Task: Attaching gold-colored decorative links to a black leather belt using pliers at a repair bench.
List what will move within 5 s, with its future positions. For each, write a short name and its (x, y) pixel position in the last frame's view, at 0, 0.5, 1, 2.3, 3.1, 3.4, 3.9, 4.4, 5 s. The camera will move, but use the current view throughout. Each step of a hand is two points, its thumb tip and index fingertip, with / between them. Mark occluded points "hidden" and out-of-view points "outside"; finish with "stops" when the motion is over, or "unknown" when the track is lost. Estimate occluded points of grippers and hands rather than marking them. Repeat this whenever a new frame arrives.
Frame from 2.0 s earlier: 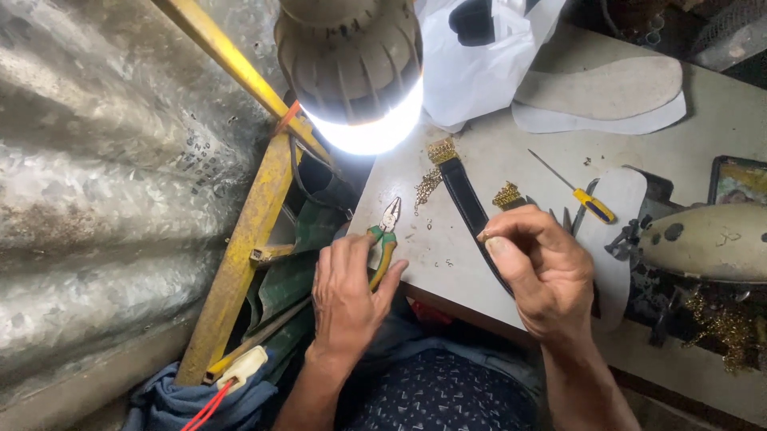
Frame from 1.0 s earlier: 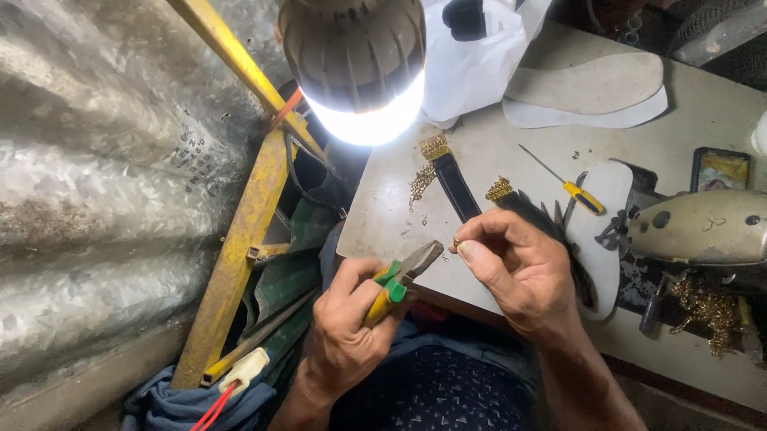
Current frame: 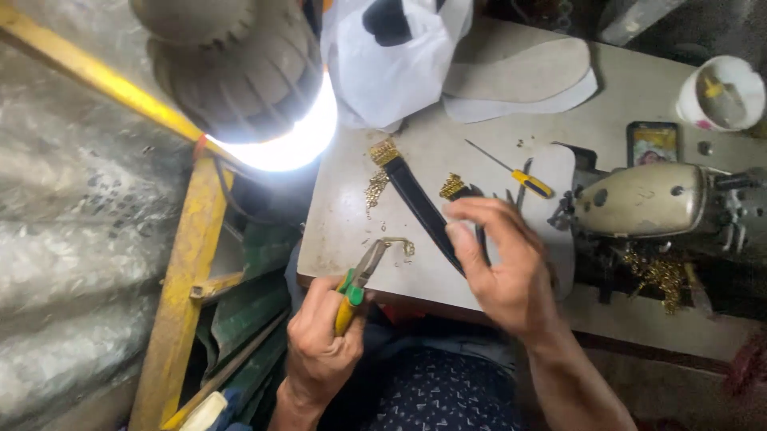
green and yellow handled pliers: (355, 284) (365, 280) (367, 263) (358, 273) (356, 276) (364, 281) (371, 287) (370, 292) (353, 271)
yellow handled screwdriver: (515, 172) (501, 163) (469, 228) (404, 285) (401, 294) (409, 289) (414, 284) (418, 281) (446, 227)
short gold chain piece: (403, 243) (356, 236) (363, 240) (361, 234) (364, 232) (365, 233) (367, 234) (365, 234) (379, 235)
left hand: (364, 298)/(353, 309) (379, 291)/(365, 300) (383, 276)/(370, 280) (371, 283)/(363, 293) (364, 283)/(352, 294) (374, 289)/(363, 299) (384, 297)/(375, 307) (388, 303)/(391, 309) (367, 281)/(361, 293)
right hand: (455, 228)/(449, 213) (506, 174)/(511, 161) (476, 256)/(466, 242) (404, 294)/(402, 284) (401, 301)/(396, 287) (410, 295)/(407, 287) (416, 298)/(412, 281) (419, 294)/(419, 277) (447, 230)/(448, 219)

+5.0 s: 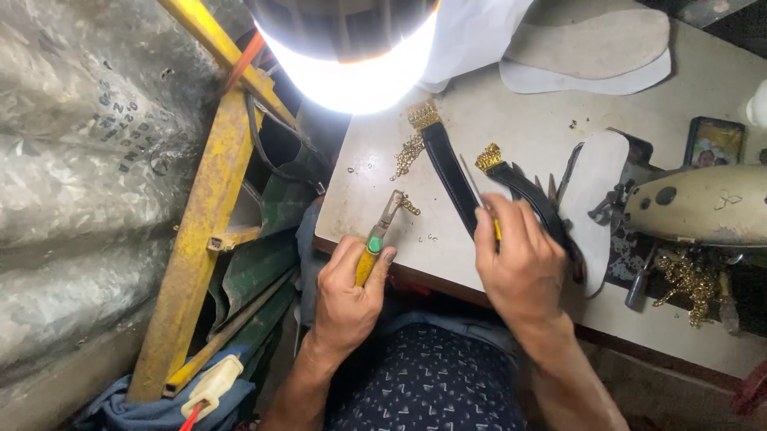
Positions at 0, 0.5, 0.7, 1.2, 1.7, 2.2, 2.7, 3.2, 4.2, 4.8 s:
green and yellow handled pliers: (376, 241) (383, 249) (387, 253) (395, 257) (401, 261) (404, 269) (392, 265) (324, 272) (349, 268) (386, 247)
yellow handled screwdriver: (483, 206) (533, 132) (541, 147) stops
short gold chain piece: (410, 206) (400, 206) (398, 206) (432, 232) (443, 232) (451, 230) (434, 227) (434, 222) (434, 214) (434, 214)
black leather belt with gold ends: (467, 213) (467, 213) (467, 213) (467, 213) (467, 213) (467, 213) (467, 213) (467, 213) (467, 213) (509, 255)
small gold link ring: hidden hidden hidden hidden hidden hidden hidden (340, 225) (371, 223) (411, 201)
left hand: (391, 254)/(382, 265) (397, 263)/(392, 273) (403, 270)/(400, 277) (398, 272)/(385, 282) (410, 276)/(399, 281) (409, 284)/(397, 292) (396, 281)/(387, 288) (336, 281)/(336, 290) (365, 278)/(361, 289) (402, 267)/(402, 283)
right hand: (484, 209)/(486, 198) (537, 140)/(544, 136) (504, 168)/(498, 151) (445, 226)/(440, 215) (454, 228)/(454, 217) (462, 237)/(468, 220) (452, 215)/(454, 204) (372, 192)/(378, 180) (531, 159)/(548, 160) (501, 207)/(518, 159)

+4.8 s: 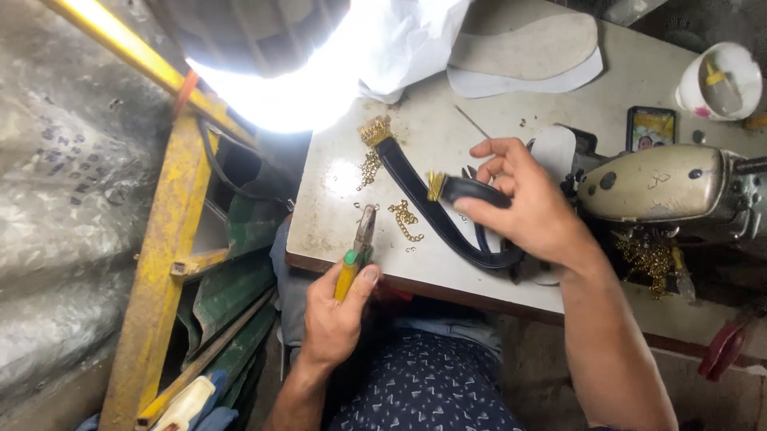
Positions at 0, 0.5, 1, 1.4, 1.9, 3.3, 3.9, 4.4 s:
green and yellow handled pliers: (356, 255) (365, 226) (380, 245) (364, 246) (345, 256) (341, 209) (326, 192) (323, 201)
black leather belt with gold ends: (465, 248) (426, 246) (430, 231) (419, 232) (413, 225) (412, 196) (430, 178) (420, 182)
small gold link ring: (376, 207) (373, 164) (409, 182) (384, 183) (370, 197) (359, 141) (331, 127) (333, 136)
left hand: (373, 272)/(375, 289) (396, 259)/(369, 278) (415, 276)/(405, 271) (398, 274)/(376, 293) (371, 275)/(372, 284) (382, 242)/(378, 246) (359, 227)/(360, 236) (357, 234)/(355, 239)
right hand: (461, 205)/(472, 159) (468, 297)/(448, 231) (437, 292)/(430, 273) (431, 293)/(421, 279) (428, 269)/(421, 265) (413, 251)/(396, 243) (397, 243)/(371, 226) (391, 252)/(368, 230)

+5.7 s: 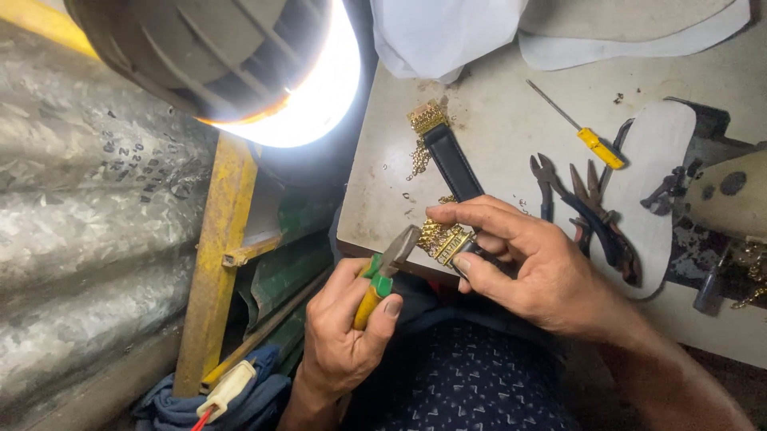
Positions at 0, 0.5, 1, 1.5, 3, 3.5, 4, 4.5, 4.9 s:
green and yellow handled pliers: (380, 275) (380, 288) (376, 285) (378, 280) (365, 268) (373, 200) stops
black leather belt with gold ends: (466, 188) (473, 194) (477, 198) (478, 197) (475, 192) (481, 204) (477, 215) stops
small gold link ring: (421, 230) (428, 247) hidden hidden hidden hidden hidden hidden hidden
left hand: (395, 297)/(383, 307) (396, 306)/(371, 304) (383, 301)/(358, 299) (387, 301)/(357, 298) (382, 290)/(371, 293) (390, 217)/(367, 215) (423, 275)/(420, 242) (421, 271)/(416, 261) (419, 280)/(409, 272)
right hand: (459, 261)/(428, 216) (458, 265)/(426, 225) (451, 267)/(423, 223) (447, 260)/(422, 211) (453, 246)/(435, 207) (462, 260)/(447, 220) (450, 271)/(432, 237) (442, 285)/(439, 224) (438, 290)/(442, 228)

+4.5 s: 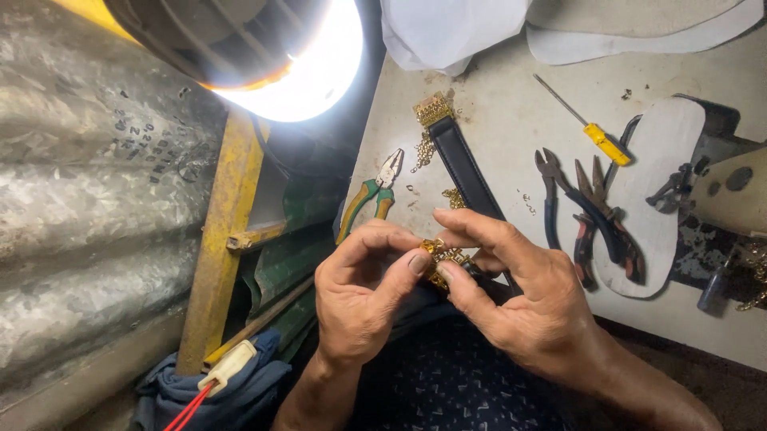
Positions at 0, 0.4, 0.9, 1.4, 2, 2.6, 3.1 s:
black leather belt with gold ends: (482, 204) (479, 199) (468, 184) (472, 179) (463, 172) (455, 163) (449, 161)
left hand: (422, 258)/(418, 249) (421, 267)/(411, 258) (412, 266)/(413, 258) (423, 263)/(422, 252) (409, 246)/(406, 224) (406, 246)/(402, 229) (403, 243)/(401, 230)
right hand: (443, 274)/(442, 213) (439, 278)/(445, 215) (442, 277)/(449, 201) (448, 271)/(457, 198) (452, 256)/(442, 195) (429, 260)/(435, 183) (432, 256)/(430, 183)

